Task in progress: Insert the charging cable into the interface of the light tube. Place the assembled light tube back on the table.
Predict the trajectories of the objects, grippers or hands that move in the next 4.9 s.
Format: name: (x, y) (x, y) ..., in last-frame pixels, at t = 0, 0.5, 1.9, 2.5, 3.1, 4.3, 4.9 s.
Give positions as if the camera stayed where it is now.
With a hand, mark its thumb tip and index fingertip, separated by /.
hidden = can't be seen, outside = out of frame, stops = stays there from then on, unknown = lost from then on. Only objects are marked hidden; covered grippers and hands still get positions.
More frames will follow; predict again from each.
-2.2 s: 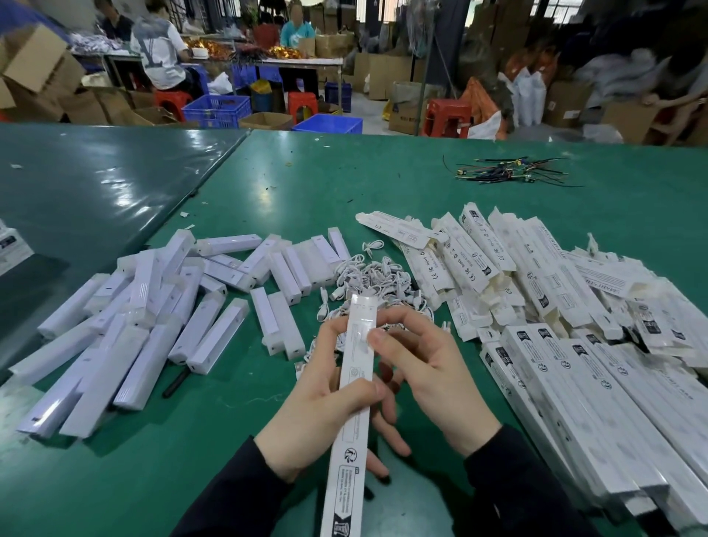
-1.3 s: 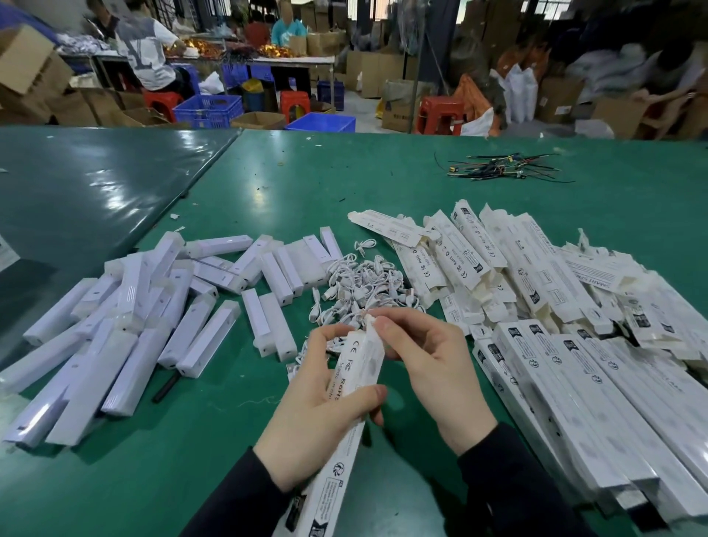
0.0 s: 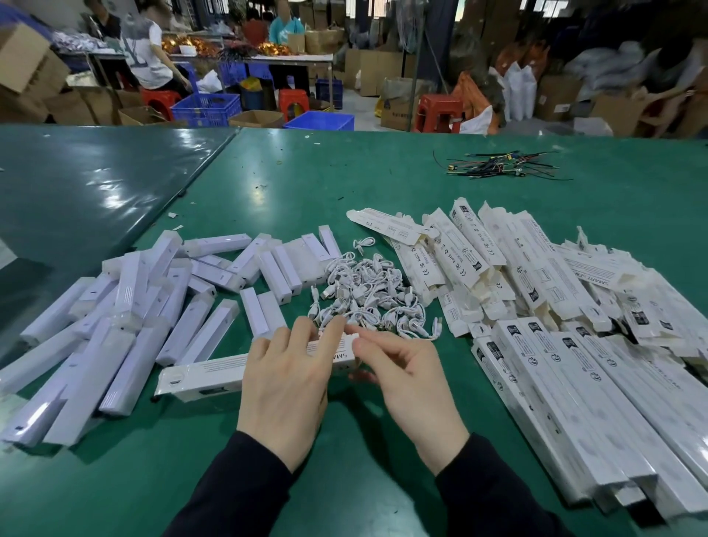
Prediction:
long white printed packaging box: (257, 370) (255, 392) (260, 320) (309, 372) (321, 401) (321, 405) (320, 418)
short white light tube: (273, 314) (273, 314) hidden (405, 319) (423, 292) (442, 296) (446, 328)
left hand: (300, 388)/(322, 327) (313, 384)/(322, 312) (292, 303)/(285, 313) (316, 323)/(351, 334) (342, 348)/(369, 342) (342, 357)/(372, 340) (353, 374)/(379, 352)
right hand: (353, 341)/(336, 336) (335, 350)/(332, 305) (284, 341)/(284, 333) (441, 284)/(425, 271) (456, 277)/(451, 256) (444, 296)/(452, 251) (437, 327)/(453, 284)

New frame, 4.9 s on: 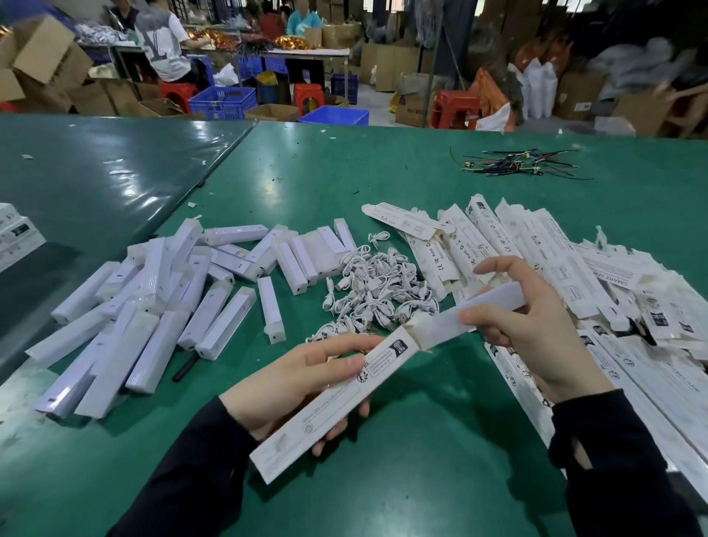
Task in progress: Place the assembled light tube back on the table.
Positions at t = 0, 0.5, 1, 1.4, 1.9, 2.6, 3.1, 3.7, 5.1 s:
long white printed packaging box: (336, 401) (335, 414) (332, 415) (329, 389) (334, 406) (302, 366) (301, 365) (308, 376) (322, 418)
short white light tube: (467, 314) (459, 331) (448, 319) (404, 299) hidden hidden hidden hidden hidden
coiled white charging cable: hidden hidden hidden hidden hidden (366, 338) (343, 349) (344, 364) (403, 331)
left hand: (370, 359)/(395, 340) (375, 368)/(405, 355) (370, 369)/(403, 356) (357, 338)/(387, 322) (374, 347)/(401, 342) (347, 336)/(341, 319) (347, 336)/(345, 330) (351, 346)/(364, 339) (384, 396)/(388, 391)
right hand: (453, 319)/(470, 276) (457, 314)/(466, 296) (440, 310)/(455, 296) (390, 310)/(408, 278) (412, 288)/(376, 307) (385, 323)/(383, 321) (346, 375)/(359, 363) (321, 391)/(327, 333) (403, 326)/(401, 302)

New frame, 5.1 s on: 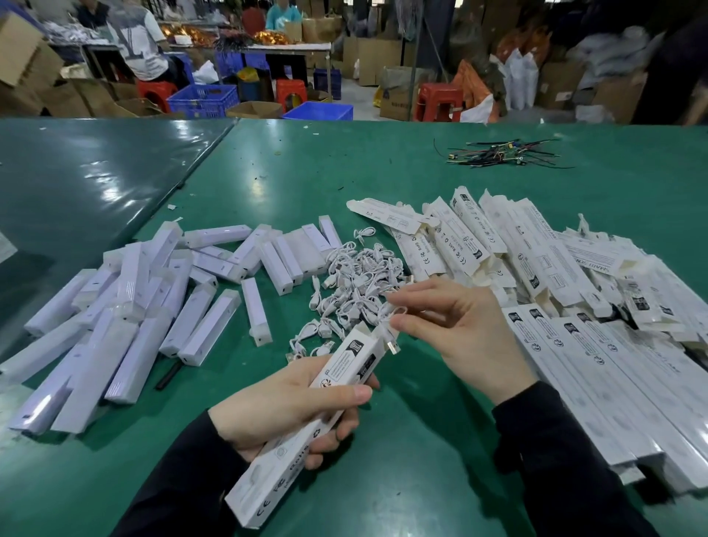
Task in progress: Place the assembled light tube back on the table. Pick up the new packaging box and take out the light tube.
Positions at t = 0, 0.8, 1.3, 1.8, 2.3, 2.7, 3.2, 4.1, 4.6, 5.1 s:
long white printed packaging box: (310, 421) (307, 416) (307, 425) (300, 417) (308, 415) (310, 399) (316, 413) (331, 422) (338, 427) (338, 435)
coiled white charging cable: (389, 328) (373, 316) (373, 339) hidden hidden hidden hidden hidden hidden hidden
left hand: (372, 395)/(377, 389) (371, 388)/(374, 374) (376, 409)/(379, 393) (366, 395)/(372, 378) (368, 364)/(372, 346) (352, 341)/(354, 304) (362, 336)/(360, 323) (362, 338)/(340, 327) (365, 342)/(351, 343) (369, 340)/(343, 325)
right hand: (390, 323)/(386, 298) (382, 310)/(372, 298) (382, 347)/(373, 333) (379, 330)/(359, 332) (370, 310)/(355, 330) (354, 315)/(352, 311) (352, 331)/(352, 323) (355, 326)/(352, 317) (369, 300)/(347, 311) (354, 324)/(340, 316)

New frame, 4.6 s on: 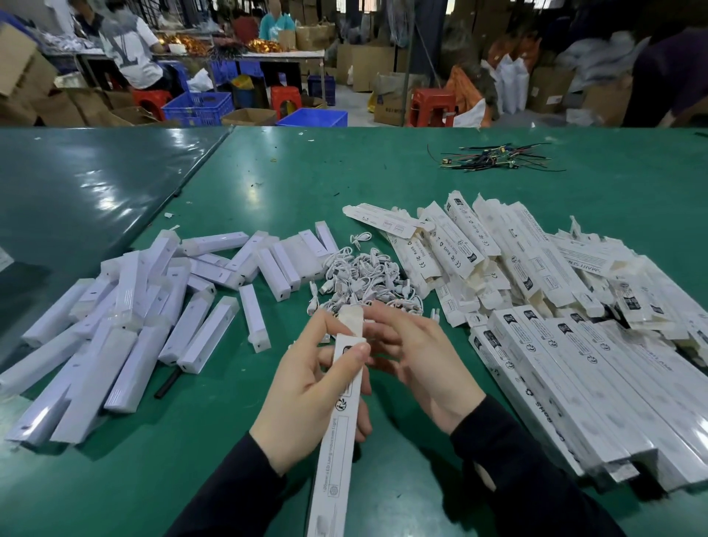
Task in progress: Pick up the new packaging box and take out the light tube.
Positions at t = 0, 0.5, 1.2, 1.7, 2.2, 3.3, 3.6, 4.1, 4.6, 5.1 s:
long white printed packaging box: (337, 432) (338, 440) (330, 442) (286, 447) hidden hidden hidden hidden hidden hidden
long white printed packaging box: hidden hidden hidden hidden hidden hidden hidden (444, 290) (359, 316) (358, 378)
left hand: (363, 347)/(349, 348) (366, 345)/(341, 330) (361, 350)/(340, 331) (342, 327)/(363, 342) unknown
right hand: (365, 305)/(344, 316) (351, 329)/(338, 322) (351, 333)/(334, 328) (339, 365)/(325, 347) unknown

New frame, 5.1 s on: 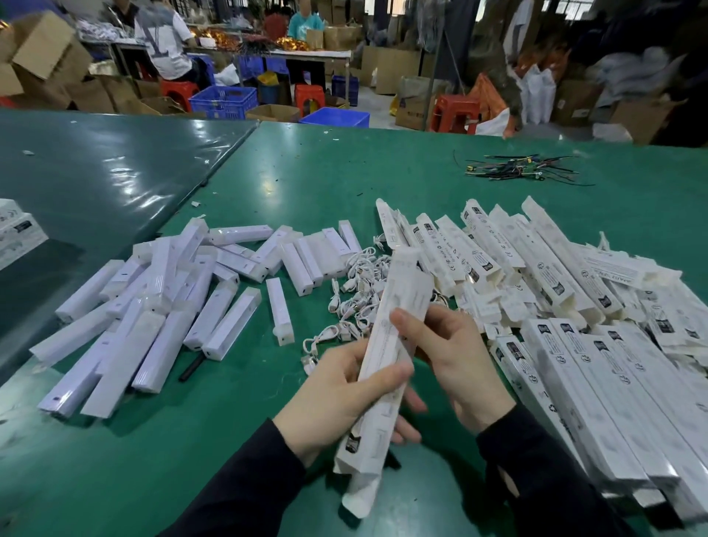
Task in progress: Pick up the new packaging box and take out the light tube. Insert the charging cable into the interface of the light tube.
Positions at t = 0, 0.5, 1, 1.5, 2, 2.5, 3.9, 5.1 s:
long white printed packaging box: (384, 376) (379, 386) (409, 394) (388, 412) (369, 422) (371, 440) (364, 440) (266, 311)
left hand: (416, 368)/(411, 362) (383, 336)/(422, 369) (429, 396)/(387, 305) (417, 386)/(385, 296) (402, 376)/(385, 297) (406, 381)/(399, 349) (405, 374)/(403, 320) (259, 275)/(294, 292)
right hand: (385, 314)/(381, 311) (395, 313)/(378, 312) (408, 297)/(375, 289) (373, 323)/(368, 281) (377, 322)/(371, 309) (398, 301)/(370, 310) (386, 321)/(358, 325) (346, 324)/(345, 319)

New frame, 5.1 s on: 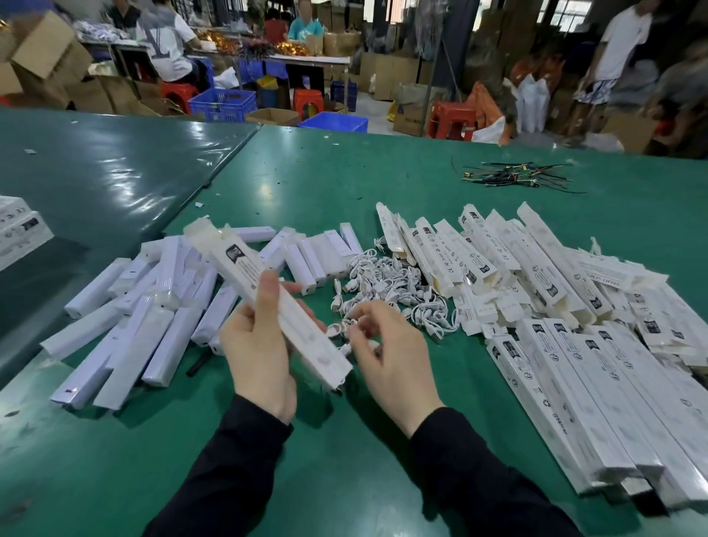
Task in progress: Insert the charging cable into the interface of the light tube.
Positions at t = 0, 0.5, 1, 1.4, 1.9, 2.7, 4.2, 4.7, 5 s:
long white printed packaging box: (277, 307) (293, 327) (354, 382) (356, 398) (347, 418) (346, 445) (320, 457) (317, 417) (323, 430)
short white light tube: hidden (318, 300) (490, 252) (449, 275) (412, 300) (437, 289) (443, 361) hidden hidden
left hand: (271, 271)/(302, 289) (263, 270)/(325, 272) (381, 327)/(406, 355) (383, 330)/(409, 359) (401, 363)/(411, 327) (389, 404)/(403, 354) (402, 461)/(432, 384) (367, 366)/(386, 302) (378, 381)/(401, 315)
right hand: (350, 322)/(349, 317) (317, 322)/(314, 328) (517, 251)/(513, 244) (477, 262)/(463, 266) (437, 281)/(423, 278) (431, 283)/(410, 257) (419, 368)/(414, 361) (373, 316)/(362, 305) (376, 307)/(369, 339)

